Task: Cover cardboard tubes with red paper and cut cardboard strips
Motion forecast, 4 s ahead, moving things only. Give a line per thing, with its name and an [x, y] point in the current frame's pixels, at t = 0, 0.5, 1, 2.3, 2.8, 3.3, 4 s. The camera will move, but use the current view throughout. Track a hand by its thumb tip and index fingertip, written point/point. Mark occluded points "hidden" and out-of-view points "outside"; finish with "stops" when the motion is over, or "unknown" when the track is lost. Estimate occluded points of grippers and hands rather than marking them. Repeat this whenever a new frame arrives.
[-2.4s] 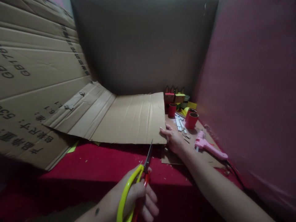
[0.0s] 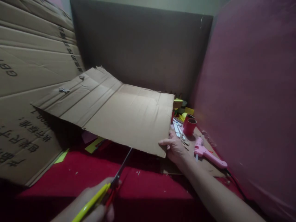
folded brown cardboard sheet: [116, 114] [114, 119] [114, 119] [114, 120] [114, 121] [115, 122] [115, 120]
right hand: [161, 144]/[163, 129] [159, 146]/[159, 132] [158, 146]/[159, 132] [158, 147]/[158, 132] stops

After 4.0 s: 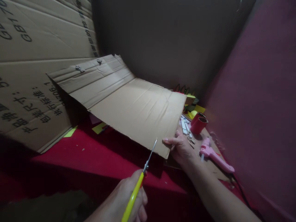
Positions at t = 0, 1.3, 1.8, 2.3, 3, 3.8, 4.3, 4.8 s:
yellow and red handled scissors: [143, 173] [144, 165] [144, 166] [145, 162] [147, 157] [146, 154] [150, 147] [149, 148]
folded brown cardboard sheet: [125, 104] [125, 105] [125, 107] [125, 107] [126, 102] [128, 101] [129, 100] [129, 97]
left hand: [142, 168]/[146, 204] [149, 176]/[145, 184] [152, 173]/[145, 185] unknown

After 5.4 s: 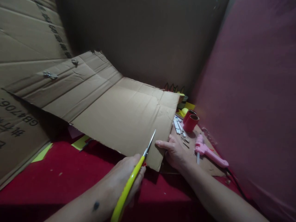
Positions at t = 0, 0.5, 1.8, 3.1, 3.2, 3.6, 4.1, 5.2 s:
yellow and red handled scissors: [142, 158] [139, 159] [146, 161] [145, 157] [146, 158] [150, 151] [149, 150] [144, 151]
folded brown cardboard sheet: [107, 108] [105, 110] [114, 117] [113, 116] [115, 115] [115, 113] [117, 108] [113, 113]
left hand: [149, 167]/[141, 173] [146, 162]/[141, 173] [154, 164]/[147, 173] [155, 163]/[148, 170] [155, 165]/[148, 173] [162, 165]/[153, 167] [153, 147]/[152, 166] [154, 157]/[146, 163]
right hand: [156, 144]/[154, 132] [155, 143]/[154, 134] [164, 127]/[164, 125] [165, 126]/[163, 123] [168, 123]/[164, 121] [168, 120]/[165, 116] stops

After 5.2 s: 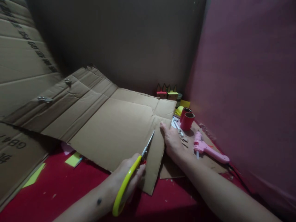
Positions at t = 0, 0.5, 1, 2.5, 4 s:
yellow and red handled scissors: [140, 159] hidden hidden [146, 147] [152, 139]
right hand: [163, 121]/[159, 118] [166, 121]/[160, 120] [164, 121]/[159, 123] [164, 122]/[159, 124] [168, 113]/[163, 116]

